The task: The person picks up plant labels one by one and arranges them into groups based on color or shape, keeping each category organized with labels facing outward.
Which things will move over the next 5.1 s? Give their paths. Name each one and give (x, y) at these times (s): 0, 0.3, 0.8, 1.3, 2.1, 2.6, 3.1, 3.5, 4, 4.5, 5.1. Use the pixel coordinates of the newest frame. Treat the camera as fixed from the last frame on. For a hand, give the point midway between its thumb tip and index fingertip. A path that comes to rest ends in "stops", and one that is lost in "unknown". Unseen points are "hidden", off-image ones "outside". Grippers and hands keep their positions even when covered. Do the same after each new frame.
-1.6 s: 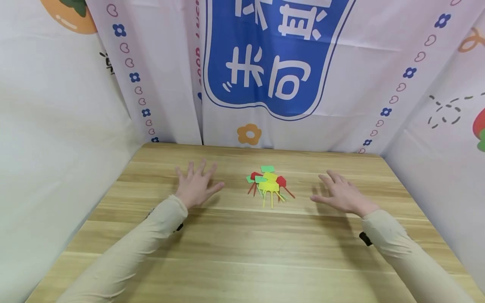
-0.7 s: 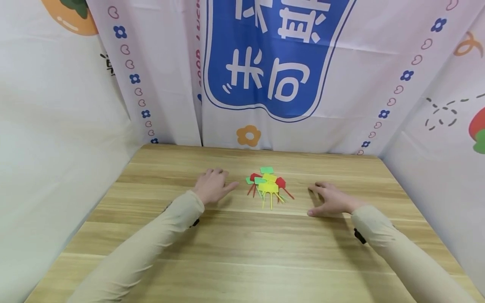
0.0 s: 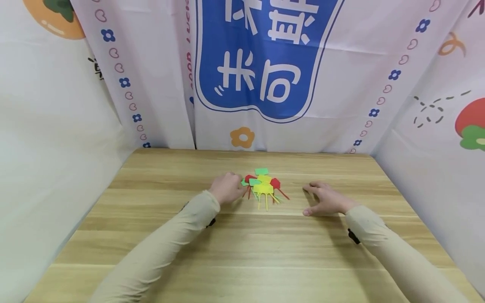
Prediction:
yellow T-shaped plant label: (264, 179) (264, 179) (264, 179) (266, 180) (265, 179) (262, 178) (260, 178) (251, 179) (234, 177) (224, 182) (215, 204)
left hand: (237, 187) (244, 192) (252, 190) (252, 192) (252, 189) (250, 188) (247, 188) (235, 190) (222, 195) (213, 205) (199, 223)

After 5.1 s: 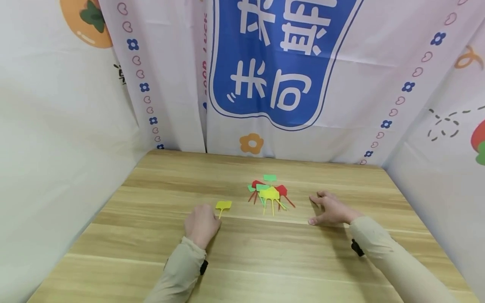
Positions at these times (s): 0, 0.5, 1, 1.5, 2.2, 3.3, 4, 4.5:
left hand: (207, 223) (207, 228) (209, 228) (209, 228) (211, 229) (237, 206) (216, 210) (217, 214)

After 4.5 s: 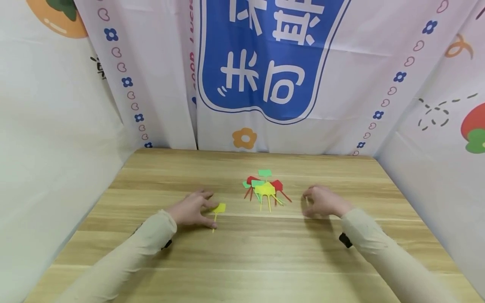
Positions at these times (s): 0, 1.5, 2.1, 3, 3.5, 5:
yellow T-shaped plant label: hidden (268, 188) (269, 188) (276, 186) (282, 183) (247, 209)
right hand: (296, 203) (267, 203) (272, 202) (280, 201) (281, 197) (245, 221)

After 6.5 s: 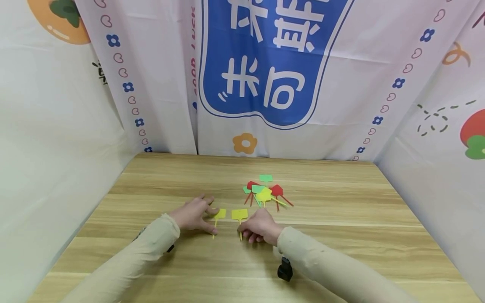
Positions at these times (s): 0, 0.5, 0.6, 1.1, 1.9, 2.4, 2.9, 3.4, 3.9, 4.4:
right hand: (233, 231) (233, 231) (233, 231) (232, 231) (231, 232) (230, 233) (233, 224) (262, 205) (260, 213) (268, 211)

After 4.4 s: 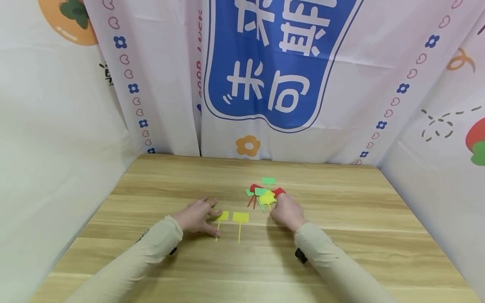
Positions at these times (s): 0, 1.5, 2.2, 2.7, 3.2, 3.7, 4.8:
yellow T-shaped plant label: (267, 199) (264, 198) (264, 199) (265, 198) (267, 196) (266, 196) (267, 212)
right hand: (271, 214) (267, 206) (265, 206) (264, 208) (266, 204) (262, 206) (261, 220)

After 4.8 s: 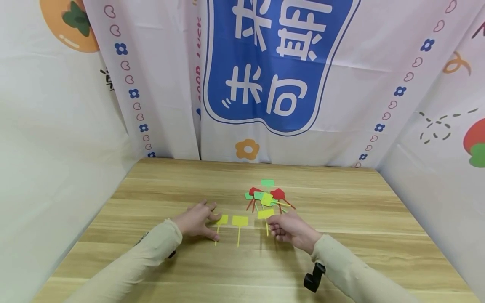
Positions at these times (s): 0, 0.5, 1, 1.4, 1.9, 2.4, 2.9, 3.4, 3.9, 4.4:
yellow T-shaped plant label: (266, 215) (262, 217) (260, 219) stops
right hand: (260, 222) (258, 226) (258, 227) (262, 228) (258, 231) (256, 232) (256, 233) (257, 229) (276, 204) (273, 203)

